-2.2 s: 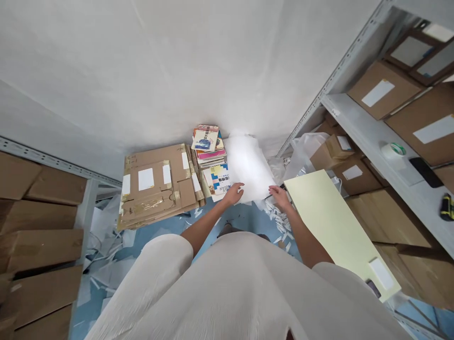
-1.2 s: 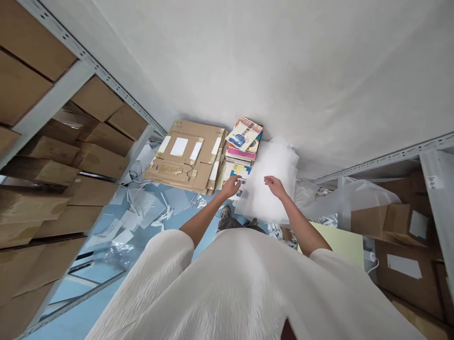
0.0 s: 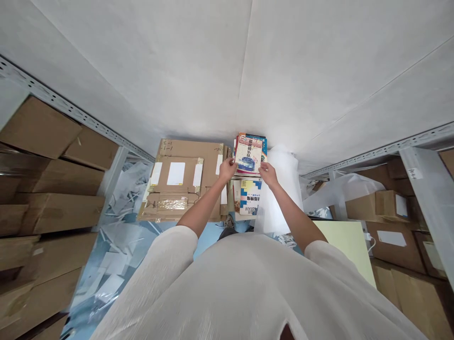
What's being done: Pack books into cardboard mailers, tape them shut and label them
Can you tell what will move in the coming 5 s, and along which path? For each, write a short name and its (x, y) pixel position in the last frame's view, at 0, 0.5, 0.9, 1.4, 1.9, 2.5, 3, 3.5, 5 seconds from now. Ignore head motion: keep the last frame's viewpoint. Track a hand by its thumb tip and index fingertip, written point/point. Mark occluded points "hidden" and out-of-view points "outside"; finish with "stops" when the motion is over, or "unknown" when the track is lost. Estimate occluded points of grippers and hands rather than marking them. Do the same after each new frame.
paperback book with blue car cover: (248, 155) (253, 161) (284, 172) (329, 225) (358, 269) (355, 277) (350, 274) (348, 273) (352, 264)
left hand: (237, 163)/(235, 159) (243, 171)/(241, 167) (269, 183)/(269, 179) (315, 229)/(316, 227) (341, 262)/(340, 263) (340, 264)/(338, 266) (339, 266)/(341, 266) (334, 268)/(337, 266) (340, 260)/(342, 259)
right hand: (258, 168)/(259, 163) (263, 174)/(266, 166) (290, 191)/(294, 182) (332, 244)/(335, 237) (352, 285)/(355, 281) (345, 289)/(349, 289) (347, 289)/(345, 288) (346, 284)/(343, 282) (343, 274)/(341, 273)

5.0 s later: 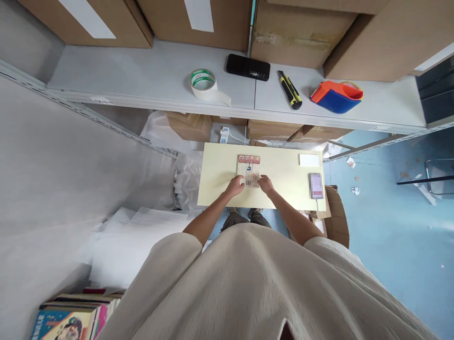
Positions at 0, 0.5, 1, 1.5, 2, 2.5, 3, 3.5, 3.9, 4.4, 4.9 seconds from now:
paperback book with blue car cover: (248, 171) (249, 171) (262, 172) (256, 167) (244, 171) (237, 168) (218, 161) stops
left hand: (243, 184)/(245, 177) (243, 189)/(245, 179) (253, 189)/(256, 179) (255, 174)/(253, 168) (237, 185)/(239, 177) (230, 194)/(235, 181) (215, 187)/(218, 172) (215, 186)/(216, 174) (231, 180)/(233, 169) (260, 176)/(263, 165) (272, 179)/(276, 168)
right hand: (257, 181)/(258, 176) (255, 179)/(257, 176) (265, 177)/(267, 181) (259, 176)/(256, 177) (253, 186)/(251, 181) (248, 191)/(244, 180) (231, 185)/(226, 173) (234, 182)/(231, 172) (264, 165)/(262, 156) (335, 117)/(343, 96) (339, 110)/(337, 96)

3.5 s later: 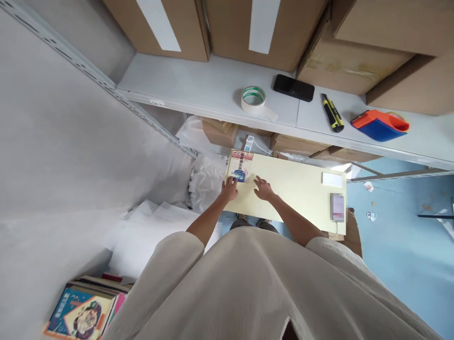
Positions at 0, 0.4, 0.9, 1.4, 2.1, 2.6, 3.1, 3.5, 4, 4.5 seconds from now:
orange and blue tape dispenser: (380, 126) (380, 126) (380, 126) (375, 125) (331, 187) (320, 199) (322, 199) (325, 203) stops
left hand: (236, 191)/(238, 179) (254, 188)/(256, 177) (284, 189)/(288, 178) (297, 194)/(301, 183) (294, 202)/(297, 194) (289, 206)/(291, 199) (289, 206)/(291, 199) (275, 213)/(275, 203) (236, 237)/(235, 226) (202, 257)/(200, 245)
right hand: (256, 190)/(253, 180) (291, 179)/(288, 169) (376, 144)/(387, 125) (379, 137)/(378, 123) (329, 197)/(328, 192) (317, 208)/(315, 204) (319, 205)/(318, 201) (302, 200)/(297, 195) (258, 212)/(254, 208) (221, 238)/(217, 234)

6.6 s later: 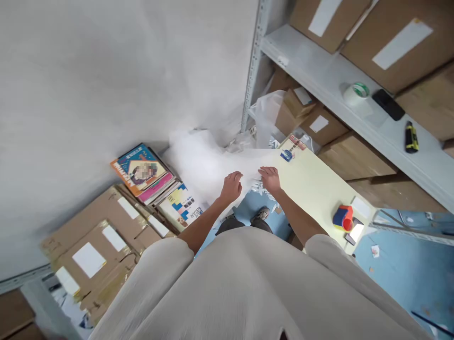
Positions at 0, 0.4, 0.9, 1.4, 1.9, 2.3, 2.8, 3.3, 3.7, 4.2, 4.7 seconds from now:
white foam wrap sheet: (248, 167) (287, 172) (305, 178) (304, 177) (297, 177) (295, 176) (290, 175) (286, 173) (294, 172) (308, 176) (310, 180)
left hand: (238, 184)/(244, 177) (273, 187)/(279, 179) (287, 193)/(290, 186) (282, 179)/(282, 174) (275, 169)/(277, 168) (265, 158)/(269, 156) (253, 156)/(257, 153) (242, 155)/(245, 151) (256, 153)/(259, 148) (282, 157)/(287, 151) (285, 170)/(287, 166)
right hand: (264, 176)/(257, 172) (302, 184)/(295, 178) (314, 197)/(307, 189) (310, 198)/(305, 189) (304, 193)/(304, 186) (307, 196)/(309, 190) (284, 182)/(283, 177) (275, 176)/(271, 174) (293, 172)/(289, 171) (318, 185)/(314, 181) (319, 193)/(316, 187)

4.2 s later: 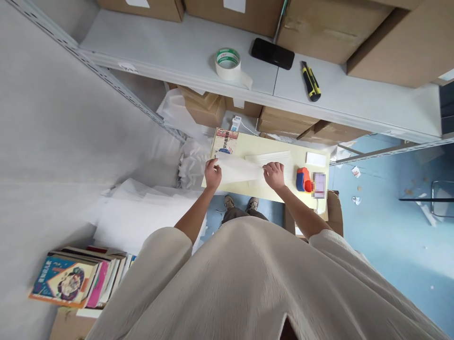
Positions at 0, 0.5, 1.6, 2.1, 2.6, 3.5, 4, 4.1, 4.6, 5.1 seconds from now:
paperback book with blue car cover: (226, 143) (226, 143) (226, 143) (226, 143) (226, 143) (226, 143) (226, 144) (226, 145) (232, 135) (260, 171)
white foam wrap sheet: (252, 168) (259, 167) (255, 175) (253, 176) (253, 177) (250, 180) (249, 178) (248, 179) (249, 179) (270, 172)
left hand: (217, 166)/(218, 157) (229, 174)/(231, 167) (241, 186)/(243, 177) (241, 190)/(243, 178) (241, 192)/(243, 179) (242, 186)/(244, 173) stops
right hand: (266, 170)/(261, 168) (274, 174)/(269, 169) (268, 184)/(268, 174) (268, 189)/(268, 179) (268, 189)/(268, 180) (240, 157)/(241, 155) (229, 152)/(240, 148) (229, 152)/(241, 148) (236, 136)/(238, 137) (264, 172)/(268, 174)

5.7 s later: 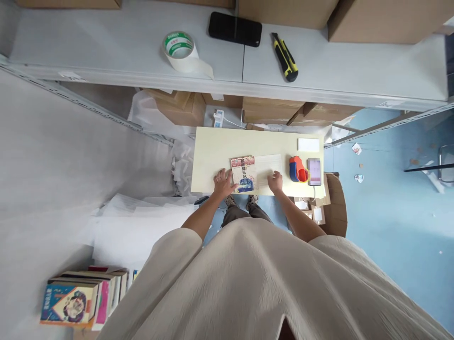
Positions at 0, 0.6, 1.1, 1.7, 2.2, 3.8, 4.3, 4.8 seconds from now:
paperback book with blue car cover: (243, 174) (243, 174) (246, 172) (247, 173) (239, 172) (225, 176) (224, 171) (216, 147)
white foam wrap sheet: (261, 172) (260, 172) (246, 171) (248, 175) (239, 174) (225, 178) (223, 173) (215, 149)
left hand: (237, 184)/(231, 171) (239, 183)/(232, 170) (232, 180)/(233, 169) (242, 184)/(243, 177) unknown
right hand: (269, 176)/(271, 171) (273, 178)/(276, 169) (244, 184)/(242, 174) (256, 176)/(257, 177) (247, 168)/(247, 176) (234, 179)/(236, 178) (228, 176)/(233, 175) (220, 154)/(222, 154)

